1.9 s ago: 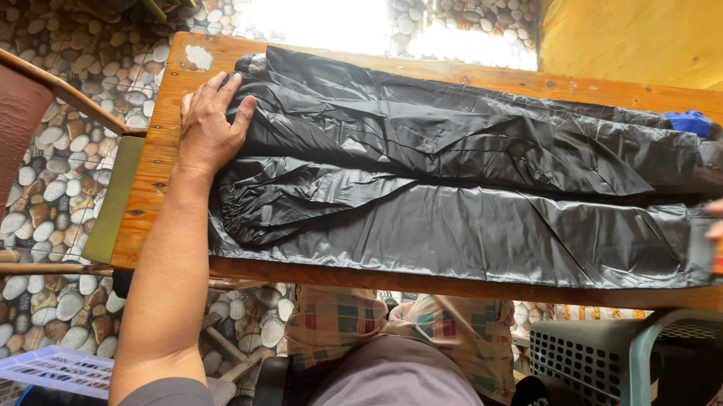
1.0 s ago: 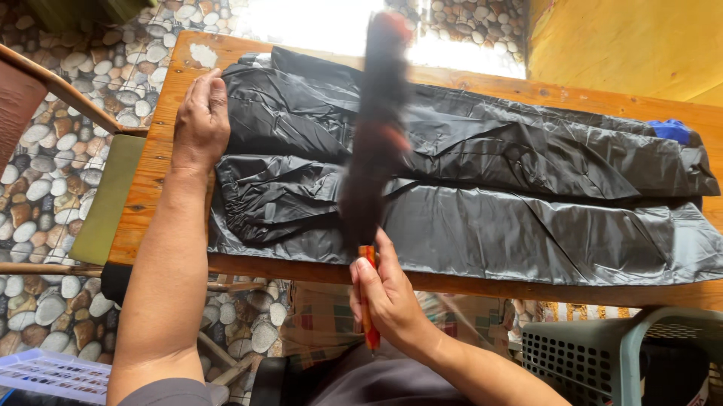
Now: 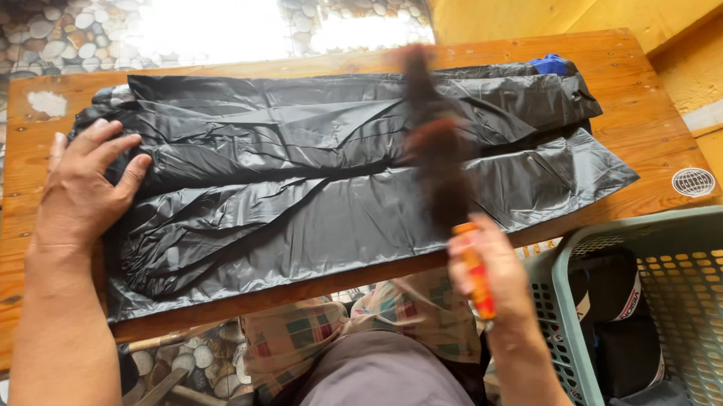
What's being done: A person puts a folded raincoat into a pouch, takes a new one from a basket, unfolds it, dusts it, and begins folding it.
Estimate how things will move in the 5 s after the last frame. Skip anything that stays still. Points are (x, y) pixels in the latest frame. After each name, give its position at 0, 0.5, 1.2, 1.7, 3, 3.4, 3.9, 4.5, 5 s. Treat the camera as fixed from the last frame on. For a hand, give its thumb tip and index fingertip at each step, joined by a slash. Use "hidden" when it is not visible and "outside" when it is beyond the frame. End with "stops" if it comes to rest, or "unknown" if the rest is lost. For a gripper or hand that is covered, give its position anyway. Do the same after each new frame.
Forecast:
black raincoat: (356, 175) (359, 167) (365, 166) (366, 166) (355, 166) (333, 119) (350, 111) (334, 120) (328, 118)
feather duster with orange handle: (441, 169) (530, 155) (427, 152) (232, 231) (519, 135) (536, 120) (338, 179) (386, 142) (627, 92)
left hand: (148, 168)/(137, 145) (219, 276)/(200, 222) (140, 130)/(94, 90) (136, 136)/(130, 132) (244, 269)/(248, 272) (207, 123)/(197, 120) (221, 99)/(208, 90) (217, 100)/(205, 90) (209, 102)/(199, 96)
right hand: (474, 245)/(469, 225) (511, 237)/(514, 224) (444, 273)/(451, 233) (311, 321)/(305, 271) (498, 243)/(508, 199) (505, 233)/(519, 189) (411, 277)/(406, 231) (434, 223)/(434, 191) (612, 149)/(627, 131)

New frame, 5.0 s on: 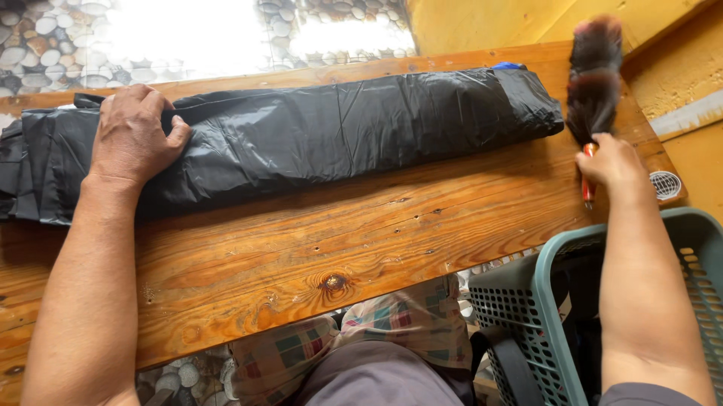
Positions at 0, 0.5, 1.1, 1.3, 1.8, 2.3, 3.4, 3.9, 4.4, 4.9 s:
black raincoat: (305, 138) (307, 138) (311, 143) (311, 145) (322, 173) (305, 148) (332, 174) (332, 166) (331, 165) (342, 162)
feather duster with orange handle: (593, 107) (588, 102) (588, 102) (588, 102) (588, 102) (588, 102) (588, 102) (588, 102) (436, 164) (187, 266)
left hand: (179, 126)/(168, 120) (328, 142)/(309, 99) (169, 152)/(130, 112) (162, 162)/(127, 128) (156, 182)/(126, 151) (135, 209)/(116, 209) (188, 216)/(144, 176) (132, 199)/(96, 167) (94, 203)/(45, 185) (76, 203)/(54, 179)
right hand: (582, 161)/(594, 144) (423, 121)/(422, 81) (457, 109)/(459, 80) (462, 116)/(463, 77) (474, 128)/(490, 99) (529, 140)/(540, 129) (492, 136)/(506, 109) (560, 116)/(562, 97) unknown

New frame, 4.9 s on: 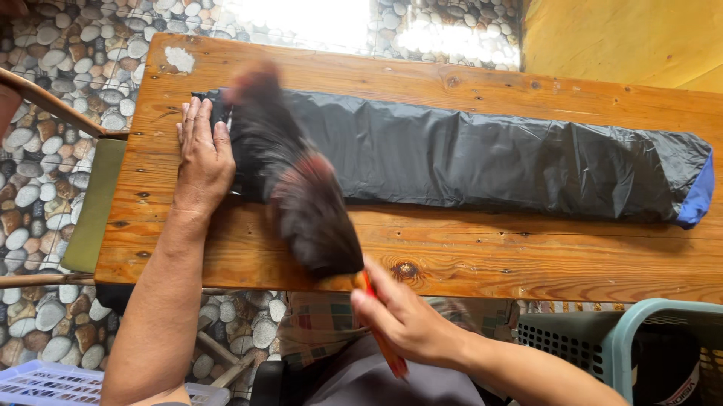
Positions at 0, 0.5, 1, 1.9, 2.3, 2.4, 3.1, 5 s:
feather duster with orange handle: (307, 209) (357, 201) (389, 198) outside outside outside outside hidden
left hand: (221, 132)/(209, 108) (165, 117)/(165, 94) (297, 168)/(283, 123) (300, 174)/(284, 133) (302, 173)/(284, 129) (313, 166)/(292, 118) (427, 166)/(411, 125) (266, 219)/(275, 168)
right hand: (359, 304)/(349, 264) (332, 309)/(340, 254) (418, 316)/(418, 268) (678, 238)/(697, 221) outside outside (565, 164)/(579, 134) (613, 229)/(620, 182)

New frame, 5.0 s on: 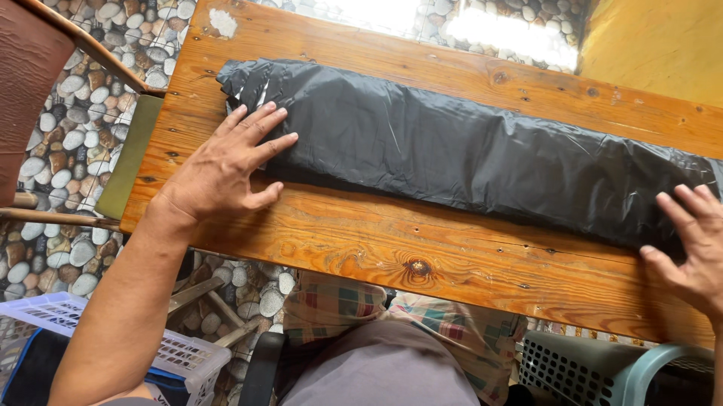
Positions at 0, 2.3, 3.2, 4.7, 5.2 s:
black raincoat: (474, 156) (460, 139) (461, 171) (469, 165) (469, 164)
left hand: (283, 192)/(298, 141) (265, 124)/(273, 131) (315, 119)/(300, 92) (321, 95)/(299, 83) (374, 153)/(366, 109)
right hand: (647, 256)/(665, 206) (715, 252)/(708, 236) (685, 184)/(686, 164) (359, 156)/(368, 114) (385, 161)/(388, 120)

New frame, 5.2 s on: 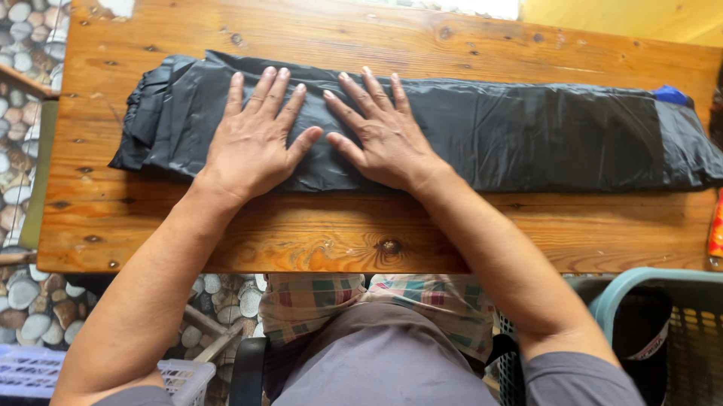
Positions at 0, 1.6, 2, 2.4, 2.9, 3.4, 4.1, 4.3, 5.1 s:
black raincoat: (424, 135) (433, 136) (433, 134) (422, 130) (409, 132) (435, 131) (441, 126) (443, 128) (441, 121)
feather duster with orange handle: hidden hidden (679, 228) (257, 194) (702, 158) outside outside stops
left hand: (321, 139)/(304, 91) (232, 82)/(206, 40) (160, 54)/(178, 34) (151, 44)/(163, 21) (253, 110)/(234, 73) (318, 108)/(306, 64) (375, 126)/(356, 77) (297, 107)/(268, 58) (262, 82)/(242, 54)

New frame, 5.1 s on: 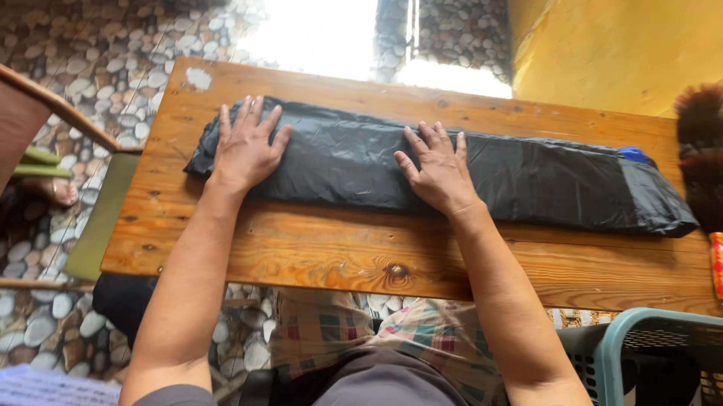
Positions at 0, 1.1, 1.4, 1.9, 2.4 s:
black raincoat: (435, 169) (422, 169) (418, 173) (420, 168) (429, 170)
left hand: (293, 135)/(280, 116) (217, 132)/(182, 130) (216, 165)/(171, 167) (244, 161)/(211, 156) (260, 164)/(193, 152)
right hand: (400, 163)/(410, 138) (275, 160)/(284, 129) (269, 166)/(278, 139) (274, 161)/(278, 137) (279, 159)/(280, 136)

